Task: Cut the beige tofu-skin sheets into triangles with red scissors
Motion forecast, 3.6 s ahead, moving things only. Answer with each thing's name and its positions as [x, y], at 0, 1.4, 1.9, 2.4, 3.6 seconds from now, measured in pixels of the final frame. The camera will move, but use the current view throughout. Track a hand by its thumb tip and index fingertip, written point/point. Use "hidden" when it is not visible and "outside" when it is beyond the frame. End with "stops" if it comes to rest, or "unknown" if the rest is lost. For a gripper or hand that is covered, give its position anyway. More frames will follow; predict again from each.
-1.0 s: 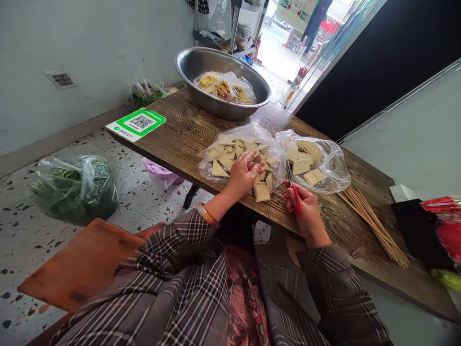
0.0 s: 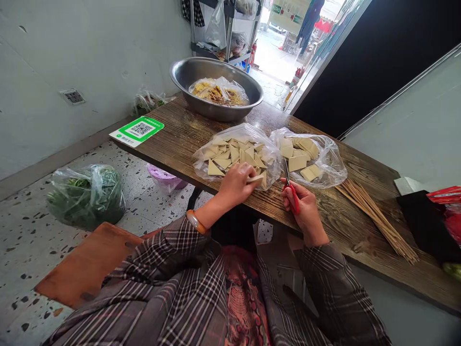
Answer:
red-handled scissors: [291, 191] [273, 190] [273, 189] [272, 189] [271, 186]
beige tofu-skin square: [255, 179] [251, 160] [250, 160] [253, 164] [254, 167]
left hand: [257, 182]/[254, 182] [255, 162]/[248, 163] [256, 161]/[248, 164] [258, 166]/[252, 167] [257, 164]/[252, 171]
right hand: [284, 188]/[280, 180] [262, 189]/[261, 183] [262, 190]/[260, 186] [260, 188]/[259, 183] [259, 188]/[262, 187]

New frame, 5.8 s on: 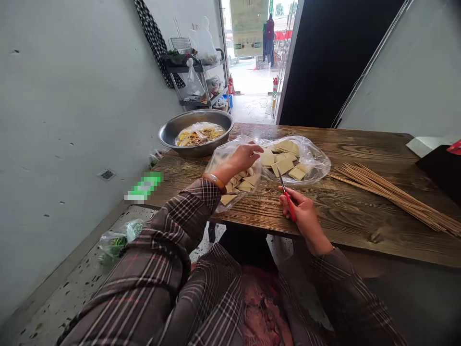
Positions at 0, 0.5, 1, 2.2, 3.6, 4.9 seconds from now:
red-handled scissors: [287, 197] [286, 198] [286, 198] [291, 194] [291, 196] [263, 199]
beige tofu-skin sheet: hidden hidden hidden hidden [234, 186] [225, 169]
left hand: [256, 154]/[263, 153] [237, 209]/[242, 190] [221, 190]/[228, 182] [268, 166]/[268, 154] [233, 189]/[230, 174] [222, 172]/[218, 171]
right hand: [279, 196]/[278, 188] [278, 197]/[277, 189] [278, 196]/[276, 188] [284, 191]/[282, 186] [284, 194]/[284, 189] [255, 202]/[251, 194]

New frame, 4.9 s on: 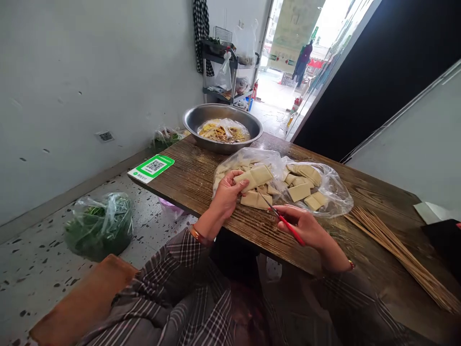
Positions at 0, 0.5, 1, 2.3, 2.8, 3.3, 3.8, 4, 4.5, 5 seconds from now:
red-handled scissors: [284, 221] [278, 205] [284, 209] [288, 203] [290, 198] [280, 194] [278, 192] [277, 192] [277, 194] [280, 195]
beige tofu-skin sheet: [254, 177] [255, 177] [267, 187] [263, 193] [265, 167] [260, 164] [261, 167] [261, 167] [261, 170] [266, 174]
left hand: [252, 180]/[243, 176] [255, 183]/[244, 178] [267, 190]/[254, 185] [269, 190]/[256, 186] [269, 170]/[260, 166] [260, 169]/[254, 167] [263, 170]/[255, 170] [263, 171]/[256, 171] [264, 173]/[256, 173] [268, 176]/[261, 177]
right hand: [276, 222]/[270, 210] [272, 208]/[261, 200] [276, 210]/[266, 205] [282, 203]/[270, 197] [284, 199]/[275, 190] [272, 195]/[269, 185] [271, 192]/[264, 187] [270, 191]/[263, 187] [269, 195]/[263, 192] [270, 196]/[265, 191]

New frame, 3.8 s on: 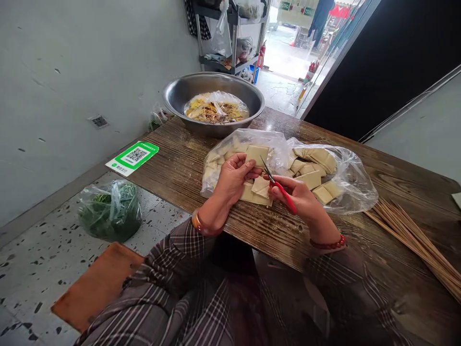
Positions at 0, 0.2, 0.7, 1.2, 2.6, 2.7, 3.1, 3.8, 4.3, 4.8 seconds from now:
red-handled scissors: [279, 187] [277, 188] [277, 191] [280, 191] [290, 177] [292, 176] [297, 178] [293, 187] [290, 183] [288, 185]
beige tofu-skin sheet: [257, 156] [256, 157] [257, 160] [263, 166] [252, 158] [252, 158] hidden hidden hidden hidden
beige tofu-skin square: [261, 187] [261, 187] [261, 187] [261, 187] [261, 187] [261, 187] [261, 186] [260, 148] [259, 157] [259, 161]
left hand: [259, 160]/[250, 160] [259, 161]/[251, 161] [260, 165]/[252, 163] [265, 169]/[257, 168] [253, 164]/[250, 155] [255, 166]/[252, 162] [255, 192]/[266, 185] [261, 148]/[253, 152] [263, 164]/[259, 156] [262, 164]/[252, 157]
right hand: [268, 189]/[261, 180] [267, 189]/[261, 180] [265, 193]/[260, 186] [267, 194]/[263, 185] [283, 176]/[276, 171] [284, 177]/[277, 171] [290, 178]/[280, 170] [286, 191]/[276, 179] [282, 187]/[276, 177] [280, 188]/[272, 177]

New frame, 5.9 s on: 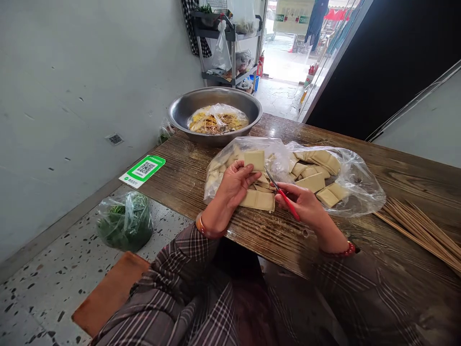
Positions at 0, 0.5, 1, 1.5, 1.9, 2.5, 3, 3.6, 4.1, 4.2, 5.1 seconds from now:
red-handled scissors: [282, 194] [284, 194] [284, 194] [285, 195] [284, 195] [285, 196] [284, 195] [287, 196] [287, 187] [291, 185] [304, 186]
beige tofu-skin square: [254, 161] [259, 165] [260, 166] [264, 169] [264, 171] [265, 176] [267, 178] [266, 182] [254, 166] [252, 159] hidden
left hand: [256, 166]/[246, 165] [264, 169]/[254, 167] [265, 170]/[255, 168] [268, 175]/[259, 171] [267, 174]/[259, 172] [265, 171]/[258, 176] [268, 174]/[263, 180] [270, 176]/[263, 182] [260, 166]/[255, 167] [254, 165]/[250, 159] [254, 205]/[253, 189]
right hand: [272, 198]/[269, 189] [274, 196]/[269, 188] [273, 197]/[267, 191] [274, 197]/[270, 190] [273, 199]/[271, 190] [274, 199]/[270, 190] [274, 200]/[270, 193] [274, 200]/[283, 193] [277, 190]/[284, 186] [282, 186]/[288, 184] [295, 186]/[298, 183]

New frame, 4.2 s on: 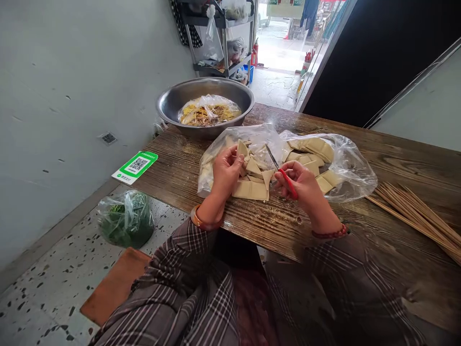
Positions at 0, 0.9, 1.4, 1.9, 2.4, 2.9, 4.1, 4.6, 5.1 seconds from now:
red-handled scissors: [282, 174] [294, 174] [292, 176] [286, 191] [281, 190] [279, 190] [281, 184] [278, 184] [280, 189]
beige tofu-skin strip: [251, 190] [255, 190] [252, 186] [247, 157] [245, 160] [254, 169] [252, 179] [238, 163] [247, 163]
left hand: [246, 156]/[241, 150] [248, 196]/[247, 181] [246, 191]/[242, 188] [247, 162]/[238, 159] [247, 167]/[240, 162] [256, 174]/[250, 171] [257, 179]/[252, 173] [245, 167]/[242, 160] [253, 169]/[249, 166]
right hand: [273, 175]/[280, 174] [285, 173]/[290, 172] [282, 179]/[285, 173] [274, 196]/[272, 185] [270, 195]/[270, 186] [269, 195]/[269, 188] [270, 189]/[272, 182] [269, 190]/[268, 179] [268, 194]/[268, 185]

